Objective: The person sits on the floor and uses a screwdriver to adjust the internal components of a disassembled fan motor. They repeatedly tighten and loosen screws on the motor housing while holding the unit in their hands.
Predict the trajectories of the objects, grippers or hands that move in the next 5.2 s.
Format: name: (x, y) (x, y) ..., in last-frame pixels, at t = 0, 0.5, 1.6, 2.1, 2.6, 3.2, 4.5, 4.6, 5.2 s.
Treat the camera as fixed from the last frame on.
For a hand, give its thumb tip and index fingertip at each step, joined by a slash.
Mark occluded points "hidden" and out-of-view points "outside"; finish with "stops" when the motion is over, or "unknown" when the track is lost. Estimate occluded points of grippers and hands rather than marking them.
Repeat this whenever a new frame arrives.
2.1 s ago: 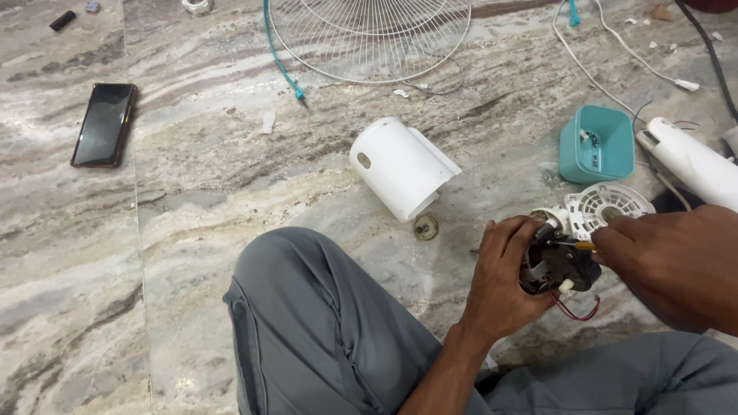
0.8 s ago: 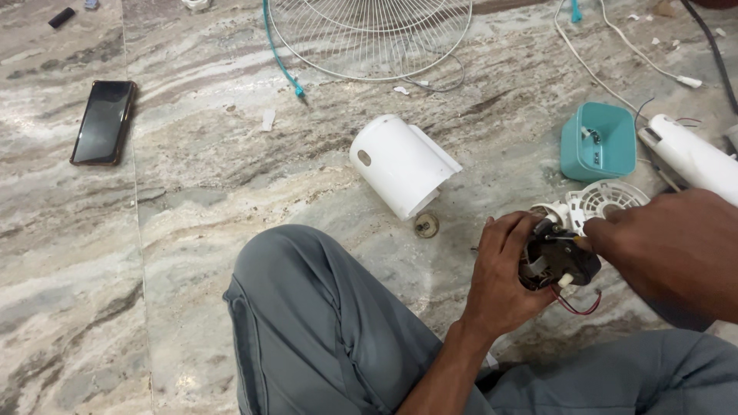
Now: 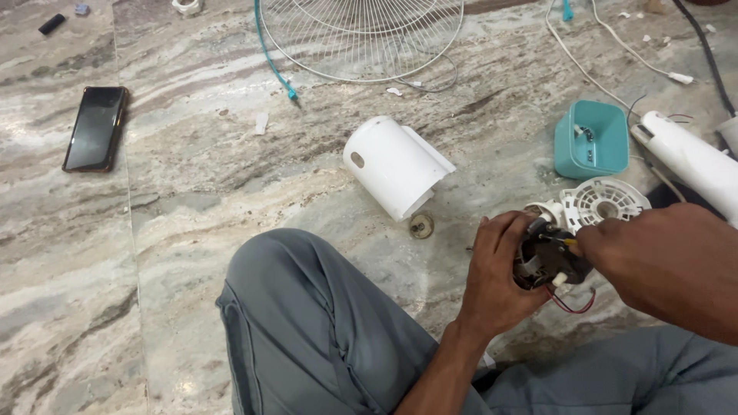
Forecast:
right hand: (619, 260)/(615, 251) (623, 262)/(600, 243) (630, 261)/(596, 243) (618, 263)/(617, 254) (632, 264)/(620, 248) (625, 261)/(596, 240) (628, 260)/(602, 237) (624, 257)/(610, 236) (630, 260)/(611, 242)

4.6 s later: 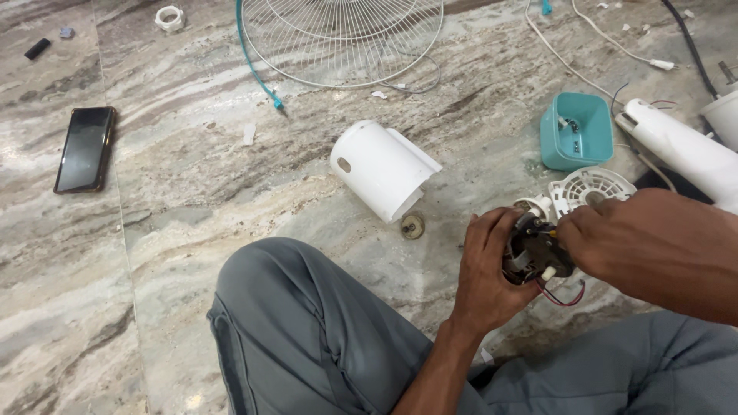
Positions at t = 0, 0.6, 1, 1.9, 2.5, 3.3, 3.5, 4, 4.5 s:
right hand: (609, 249)/(595, 228) (616, 251)/(596, 234) (610, 261)/(585, 237) (618, 251)/(594, 232) (632, 256)/(593, 231) (618, 259)/(594, 236) (621, 253)/(594, 236) (573, 241)/(590, 250) (564, 241)/(593, 250)

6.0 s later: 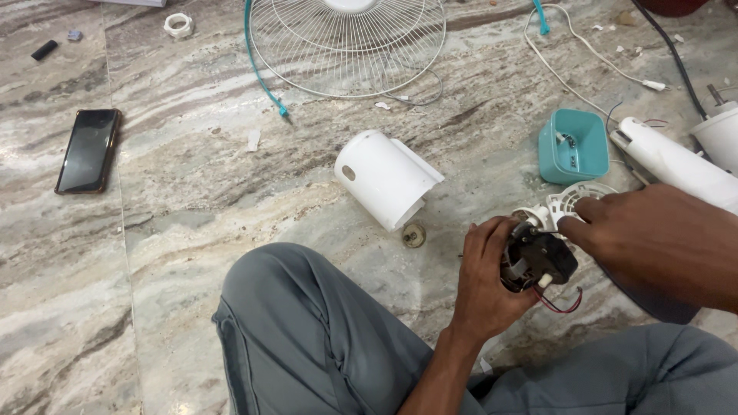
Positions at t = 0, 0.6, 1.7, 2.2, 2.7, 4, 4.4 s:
yellow-handled screwdriver: (558, 234) (551, 230) (539, 225) (558, 238) (556, 240) (544, 231) (534, 226)
left hand: (544, 288)/(516, 223) (542, 286)/(514, 221) (542, 279)/(500, 216) (546, 289)/(519, 226) (541, 290)/(514, 225) (542, 284)/(505, 219) (547, 277)/(503, 218)
right hand: (608, 248)/(580, 227) (610, 236)/(601, 224) (592, 233)/(585, 222) (561, 236)/(584, 240) (619, 264)/(603, 235) (592, 244)/(590, 236) (577, 243)/(586, 244)

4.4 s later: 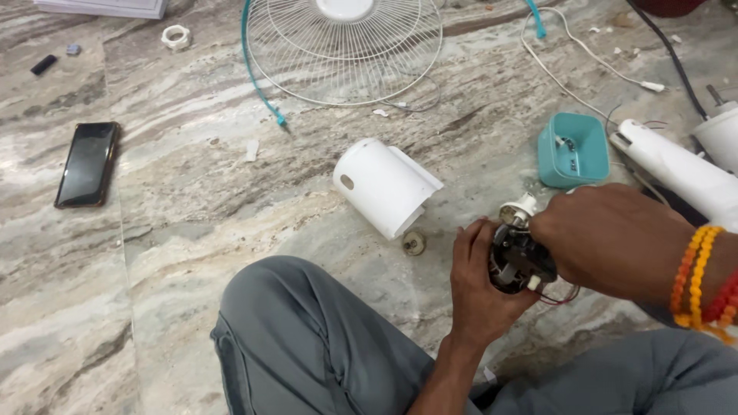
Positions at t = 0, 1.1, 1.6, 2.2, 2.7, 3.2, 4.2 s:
black fan motor with red wires: (521, 259) (524, 262) (530, 263) (525, 259) (533, 264) stops
yellow-handled screwdriver: (527, 232) (538, 236) (544, 236) (533, 232) (545, 233) (555, 243) (545, 237)
left hand: (541, 283)/(496, 224) (538, 287)/(498, 225) (541, 294)/(507, 226) (538, 290)/(500, 224) (547, 293)/(507, 227) (549, 298)/(516, 232) (544, 295)/(509, 225)
right hand: (570, 248)/(580, 249) (551, 241)/(583, 249) (611, 252)/(580, 223) (582, 243)/(587, 242) (548, 228)/(572, 237) (615, 263)/(575, 232) (555, 234)/(586, 247)

